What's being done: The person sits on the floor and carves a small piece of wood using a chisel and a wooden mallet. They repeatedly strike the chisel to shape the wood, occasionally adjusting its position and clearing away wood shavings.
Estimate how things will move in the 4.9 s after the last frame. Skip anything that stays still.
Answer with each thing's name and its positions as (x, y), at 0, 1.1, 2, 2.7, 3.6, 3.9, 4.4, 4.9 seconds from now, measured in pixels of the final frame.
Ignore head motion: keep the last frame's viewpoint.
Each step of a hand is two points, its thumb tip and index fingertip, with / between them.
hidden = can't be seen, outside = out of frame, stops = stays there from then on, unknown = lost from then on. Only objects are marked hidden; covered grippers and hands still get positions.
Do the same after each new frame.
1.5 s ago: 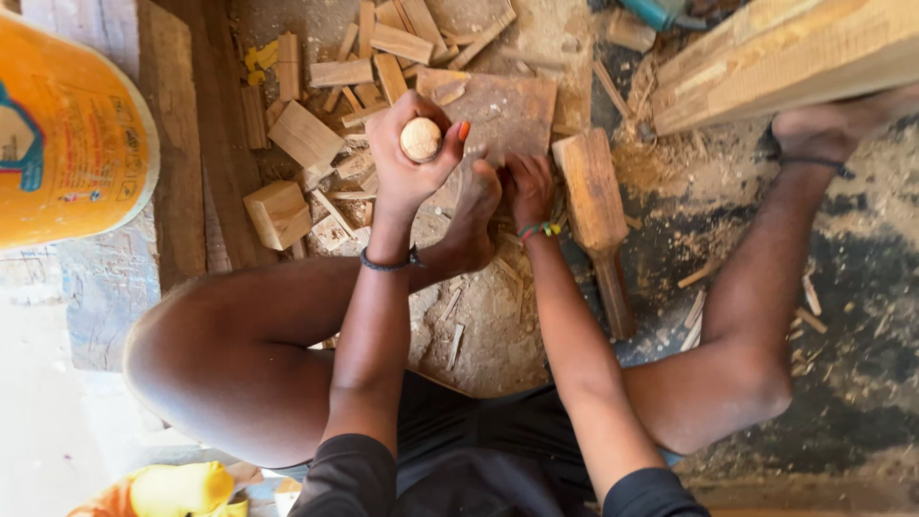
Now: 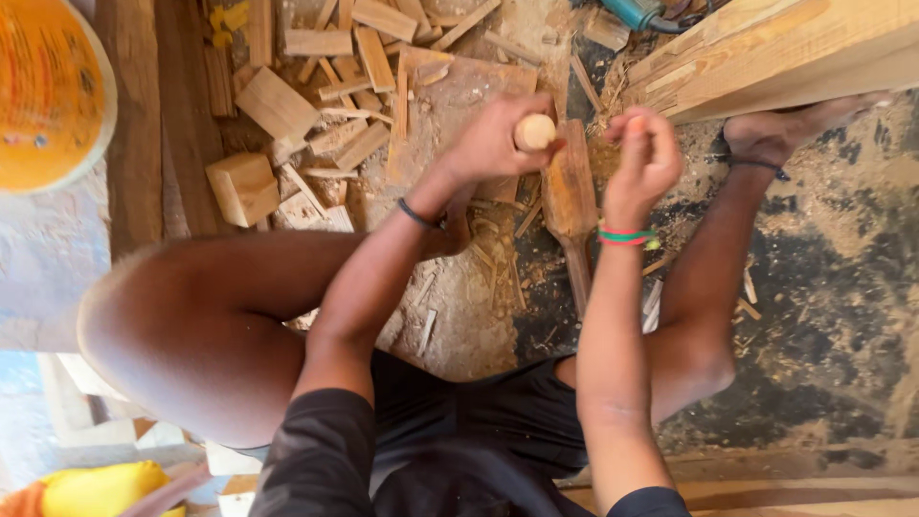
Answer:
chisel with round wooden handle: (534, 134) (524, 130) (515, 135) (419, 82) (431, 112) (448, 129) (493, 154) (572, 140)
pale wooden peg: hidden hidden hidden hidden (581, 145) (631, 217) (710, 327) hidden
left hand: (561, 147)/(539, 134) (538, 147)/(534, 133) (534, 153)/(525, 138) (444, 73)/(432, 64) (471, 95)/(449, 99) (488, 120)/(464, 122) (554, 147)/(533, 146) (628, 143)/(599, 146)
right hand: (638, 120)/(624, 124) outside (521, 13)/(543, 70) (544, 155)/(530, 176) (581, 151)/(577, 147) (633, 218)/(626, 220) (699, 321)/(710, 337) (738, 305)/(734, 309)

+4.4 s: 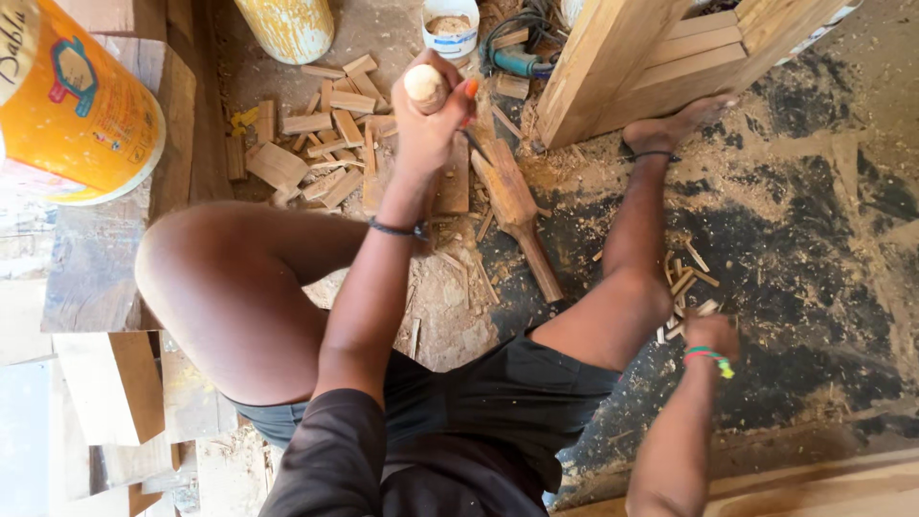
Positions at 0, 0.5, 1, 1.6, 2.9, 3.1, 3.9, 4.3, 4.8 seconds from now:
chisel with round wooden handle: (435, 101) (491, 93) (368, 83) (397, 93) (404, 109) (398, 111) (386, 114) (390, 126) (372, 109)
thin wooden stick: (507, 122) (507, 122) (507, 122) (542, 119) hidden hidden hidden hidden hidden
thin wooden stick: (460, 99) (460, 99) (460, 99) (460, 99) (460, 99) (460, 99) (467, 133) (463, 123) (458, 108)
left hand: (474, 87)/(461, 93) (528, 88)/(511, 95) (383, 65)/(372, 77) (425, 75)/(412, 88) (447, 98)/(427, 105) (435, 95)/(416, 104) (422, 99)/(403, 107) (424, 115)/(405, 119) (406, 93)/(388, 101)
right hand: (686, 308)/(704, 324) (705, 270)/(705, 278) (512, 131)/(528, 114) (534, 139)/(536, 140) (568, 135)/(576, 132) (497, 110)/(502, 101) (496, 138)/(499, 138) (482, 113)/(483, 116) (485, 124)/(482, 117)

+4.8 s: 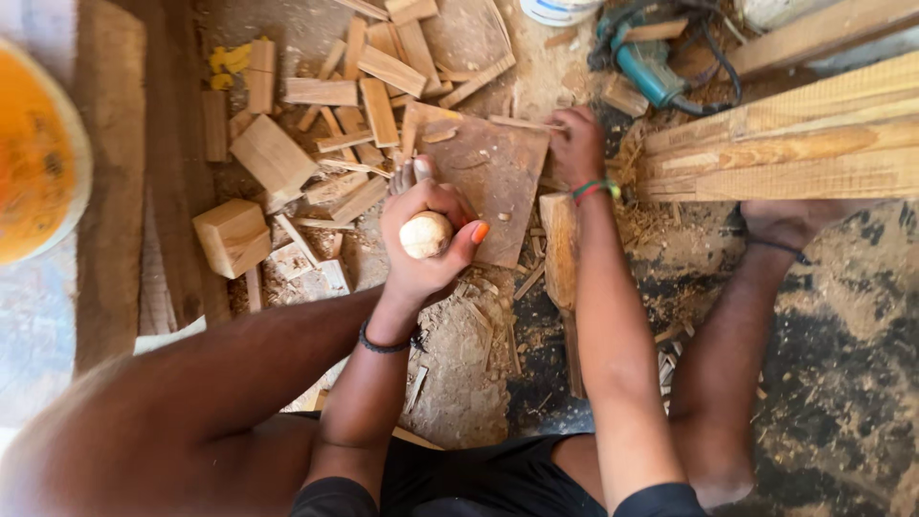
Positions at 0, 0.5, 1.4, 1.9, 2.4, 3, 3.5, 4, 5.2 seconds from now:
chisel with round wooden handle: (427, 236) (439, 249) (521, 454) (573, 275) (595, 165) (546, 129) (579, 198) (584, 156) (573, 177)
wooden mallet: (560, 269) (560, 269) (572, 266) (570, 253) (587, 256) (586, 255) outside hidden hidden
thin wooden stick: (524, 125) (602, 202) stops
left hand: (482, 222)/(453, 223) (508, 242)/(471, 239) (631, 457)/(580, 428) (630, 284)/(593, 269) (609, 194)/(602, 170) (577, 151)/(568, 136) (584, 229)/(585, 205) (596, 193)/(592, 167) (590, 204)/(577, 188)
right hand: (547, 131)/(546, 120) (507, 199)/(504, 189) (546, 270)/(599, 249) (541, 281)/(565, 278) (554, 292)/(574, 280) (556, 296)/(557, 293) (774, 471)/(862, 454) outside outside

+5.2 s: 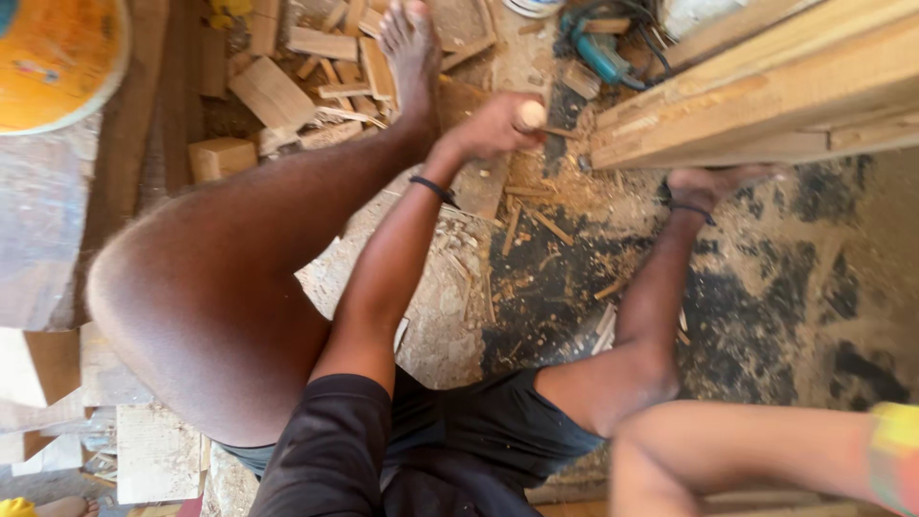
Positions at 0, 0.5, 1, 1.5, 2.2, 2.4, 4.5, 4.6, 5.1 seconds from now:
chisel with round wooden handle: (530, 116) (539, 125) (523, 129) (523, 133) (509, 120) (504, 126) (620, 258) (477, 199) (388, 187)
wooden mallet: hidden (779, 225) (775, 255) outside (897, 227) outside (537, 226) stops
short pale wooden peg: hidden hidden hidden hidden hidden hidden (439, 295) (439, 295) (580, 271)
left hand: (544, 139)/(533, 127) (544, 149)/(540, 133) (536, 154)/(527, 137) (533, 156)/(524, 139) (520, 151)/(516, 137) (517, 149)/(511, 136) (585, 279)/(635, 246) (543, 246)/(558, 208) (425, 233)/(455, 191)
right hand: (789, 172)/(785, 130) (606, 179)/(646, 178) (638, 283)/(646, 283) (885, 302)/outside (713, 198)/(797, 165) (788, 218)/(913, 168) (547, 260)/(558, 248) (536, 249)/(545, 239) (456, 180)/(460, 163)

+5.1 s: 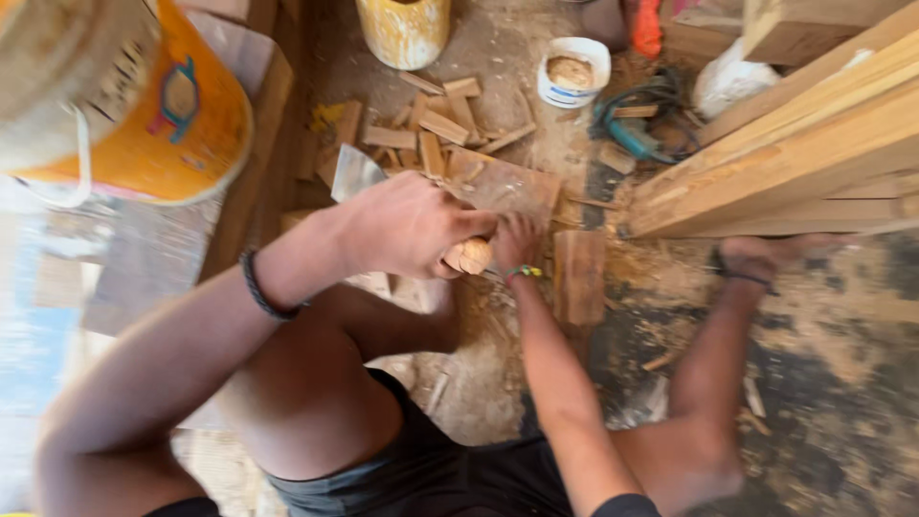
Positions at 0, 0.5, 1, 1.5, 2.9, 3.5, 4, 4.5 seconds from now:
chisel with round wooden handle: (424, 227) (427, 204) (346, 203) (412, 221) (288, 93) (282, 99) (313, 90) (286, 152)
short pale wooden peg: (598, 310) (745, 292) (759, 415) hidden hidden hidden hidden hidden
small flat wooden block: (461, 88) (461, 88) (461, 88) (461, 88) (461, 88) (461, 88) (498, 129) (552, 188)
narrow wooden strip: hidden hidden hidden hidden hidden hidden (449, 89) (494, 121)
left hand: (453, 267)/(479, 232) (414, 225)/(448, 198) (367, 274)/(364, 245) (440, 256)/(431, 216) (348, 109)/(311, 78) (331, 110)/(295, 86) (358, 105)/(330, 85) (360, 152)/(308, 133)
right hand: (495, 232)/(499, 216) (684, 300)/(675, 305) (717, 416)/(719, 419) (766, 404)/(764, 399) (389, 159)/(388, 159) (455, 82)/(455, 68) (462, 103)/(468, 95) (553, 203)/(557, 184)

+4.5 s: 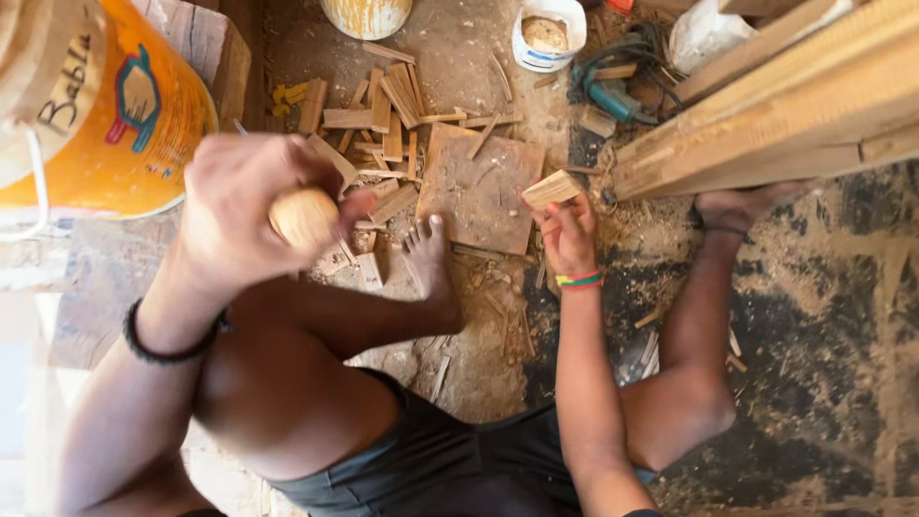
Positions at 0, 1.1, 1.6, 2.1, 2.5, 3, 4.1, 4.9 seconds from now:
chisel with round wooden handle: (299, 213) (412, 264) (387, 225) (403, 223) (598, 127) (562, 149) (539, 154) (562, 164)
wooden mallet: (553, 244) (553, 244) (553, 244) (553, 244) (553, 244) (565, 250) (602, 228) (782, 260)
small flat wooden block: (551, 190) (532, 205) (485, 189) (506, 189) (506, 189) hidden hidden hidden
left hand: (371, 201)/(318, 192) (460, 290)/(442, 259) (424, 249)/(411, 227) (438, 235)/(417, 215) (623, 154)/(608, 122) (591, 158)/(576, 143) (555, 179)/(552, 163) (575, 186)/(568, 167)
right hand: (553, 203)/(554, 182) (529, 210)/(537, 199) (486, 200)/(490, 188) (516, 193)/(517, 190) (604, 248)/(606, 253) (560, 271)/(574, 265) (570, 268)/(586, 254) (669, 268)/(687, 263)

